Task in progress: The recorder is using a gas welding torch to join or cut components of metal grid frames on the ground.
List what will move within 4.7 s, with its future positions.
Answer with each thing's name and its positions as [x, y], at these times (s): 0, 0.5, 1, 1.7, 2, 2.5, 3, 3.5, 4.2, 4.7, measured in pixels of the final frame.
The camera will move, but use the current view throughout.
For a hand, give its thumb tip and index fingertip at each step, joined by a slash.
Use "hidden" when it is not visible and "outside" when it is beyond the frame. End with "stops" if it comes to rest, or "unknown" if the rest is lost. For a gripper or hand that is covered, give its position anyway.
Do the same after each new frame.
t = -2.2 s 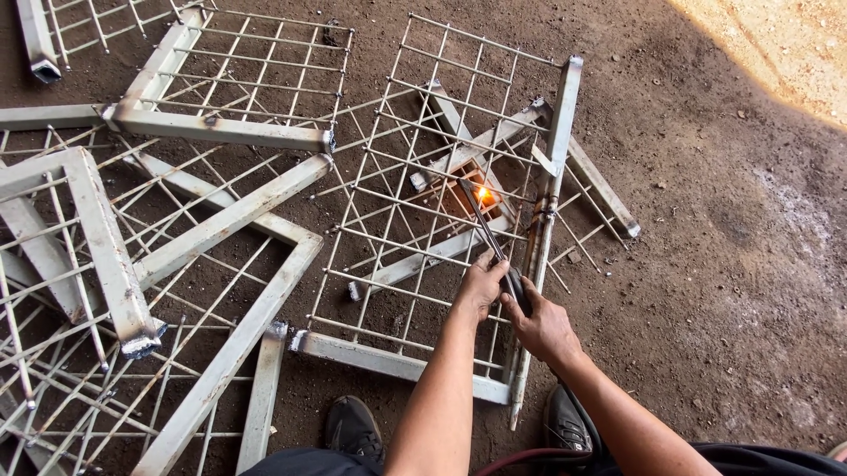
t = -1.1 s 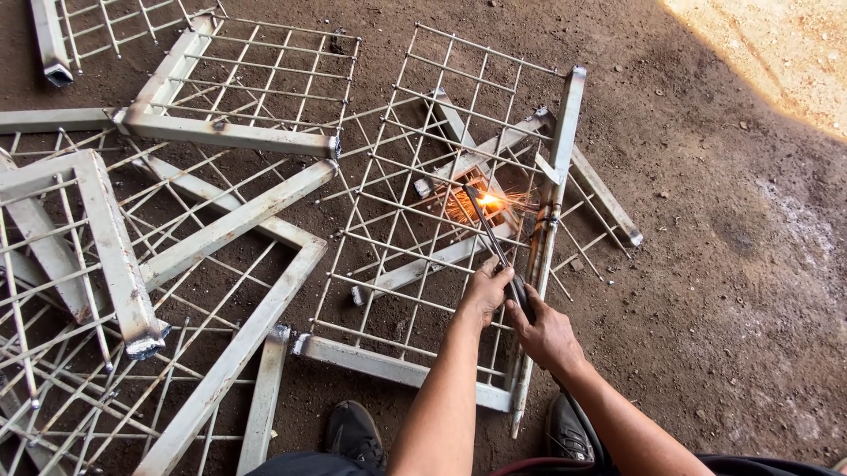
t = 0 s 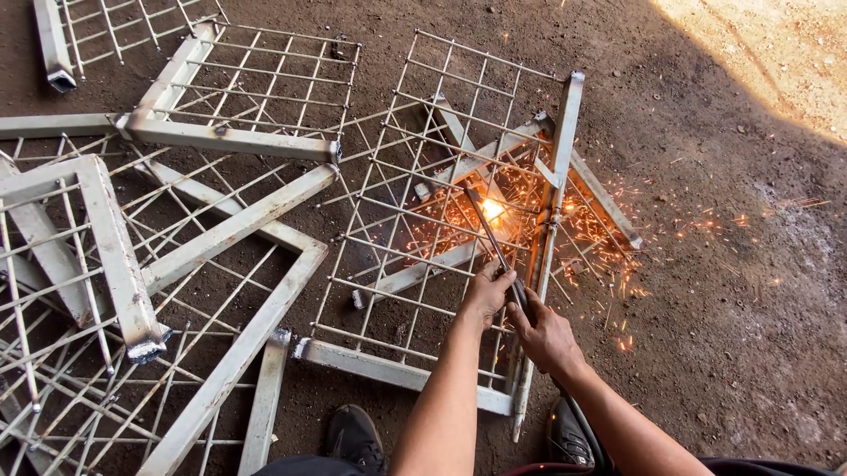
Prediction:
gas cutting torch with hoses: [511, 275] [509, 275] [502, 266] [481, 265] [480, 275] stops
left hand: [512, 273]/[498, 260] [514, 273]/[497, 260] [508, 264]/[493, 257] [431, 291]/[419, 296] [416, 341]/[394, 346] [411, 340]/[404, 336] [430, 356]/[425, 352] [413, 356]/[406, 356] [459, 264]/[457, 278] [472, 274]/[460, 265]
right hand: [512, 305]/[529, 287] [507, 304]/[526, 286] [506, 301]/[525, 282] [480, 301]/[499, 275] [485, 303]/[497, 280] [482, 304]/[499, 277] [481, 307]/[497, 284] [479, 300]/[494, 277] [477, 312]/[495, 290] [476, 311]/[496, 290]

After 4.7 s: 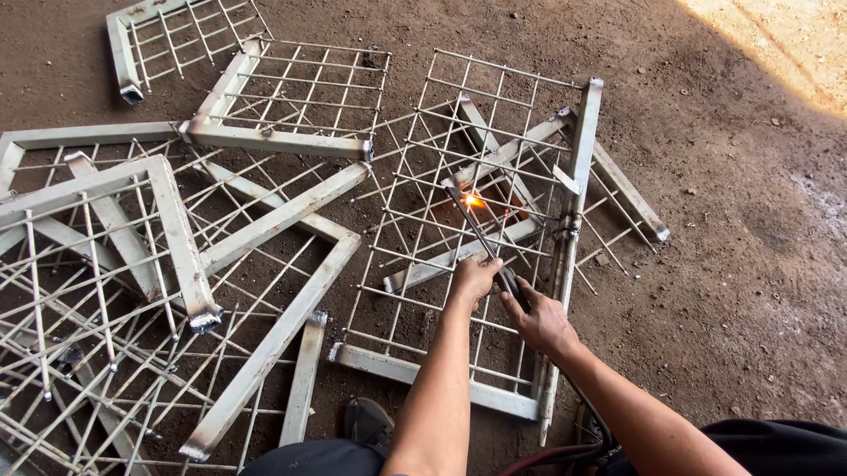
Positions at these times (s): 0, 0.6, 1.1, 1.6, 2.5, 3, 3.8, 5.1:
gas cutting torch with hoses: [500, 266] [501, 265] [501, 265] [501, 265] [501, 266] [501, 264] [501, 265] [479, 257]
left hand: [498, 263]/[487, 257] [499, 261]/[487, 254] [501, 261]/[486, 253] [501, 262]/[487, 252] [501, 261]/[487, 252] [501, 260]/[486, 252] [502, 261]/[489, 254] [479, 251]/[464, 247]
right hand: [502, 296]/[522, 278] [504, 295]/[523, 278] [503, 294]/[521, 277] [503, 295]/[522, 279] [501, 294]/[522, 277] [501, 292]/[521, 277] [503, 293]/[517, 275] [484, 289]/[501, 267]

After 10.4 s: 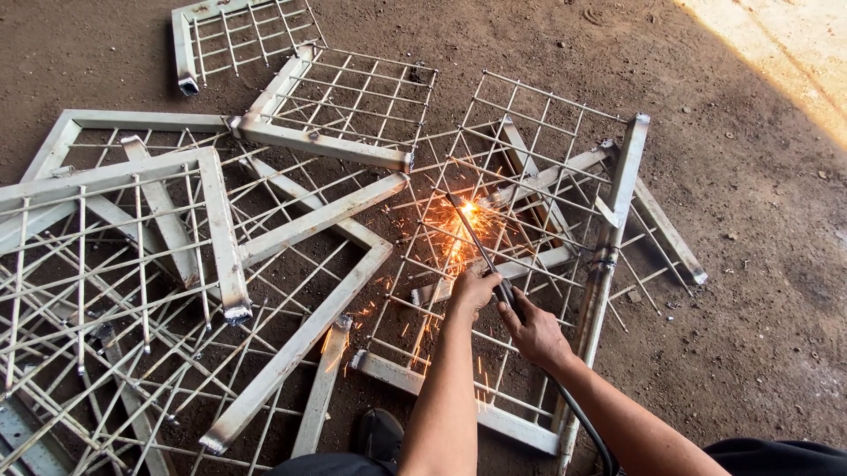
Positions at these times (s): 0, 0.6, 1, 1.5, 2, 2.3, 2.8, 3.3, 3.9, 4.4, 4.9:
gas cutting torch with hoses: [498, 276] [498, 276] [498, 275] [498, 274] [496, 274] [489, 257] [457, 249] stops
left hand: [499, 278]/[487, 264] [500, 276]/[486, 262] [498, 276]/[484, 262] [498, 275]/[486, 262] [497, 274]/[485, 261] [489, 258]/[476, 245] [460, 243]/[445, 234] [460, 247]/[450, 240] stops
right hand: [499, 305]/[518, 287] [501, 305]/[519, 288] [500, 305]/[518, 287] [499, 303]/[516, 286] [498, 303]/[516, 287] [487, 290]/[511, 272] [455, 264]/[467, 248] [457, 266]/[473, 254] stops

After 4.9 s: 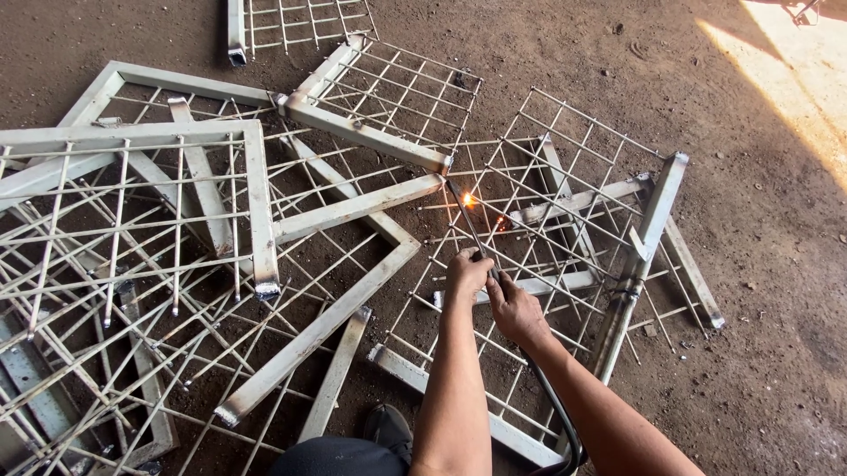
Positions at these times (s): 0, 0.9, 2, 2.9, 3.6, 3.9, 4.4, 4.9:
gas cutting torch with hoses: [487, 260] [487, 261] [489, 262] [491, 261] [491, 261] [500, 264] [731, 279] outside
left hand: [488, 266]/[478, 252] [489, 265]/[479, 254] [492, 264]/[480, 253] [493, 261]/[485, 254] [495, 260]/[481, 251] [494, 249]/[491, 254] [502, 344]/[489, 348] [444, 438]/[456, 407]
right hand: [488, 280]/[506, 271] [487, 282]/[502, 272] [485, 284]/[504, 272] [490, 283]/[507, 272] [489, 281]/[502, 271] [495, 284]/[518, 268] [697, 334]/[704, 309] [841, 401]/[831, 375]

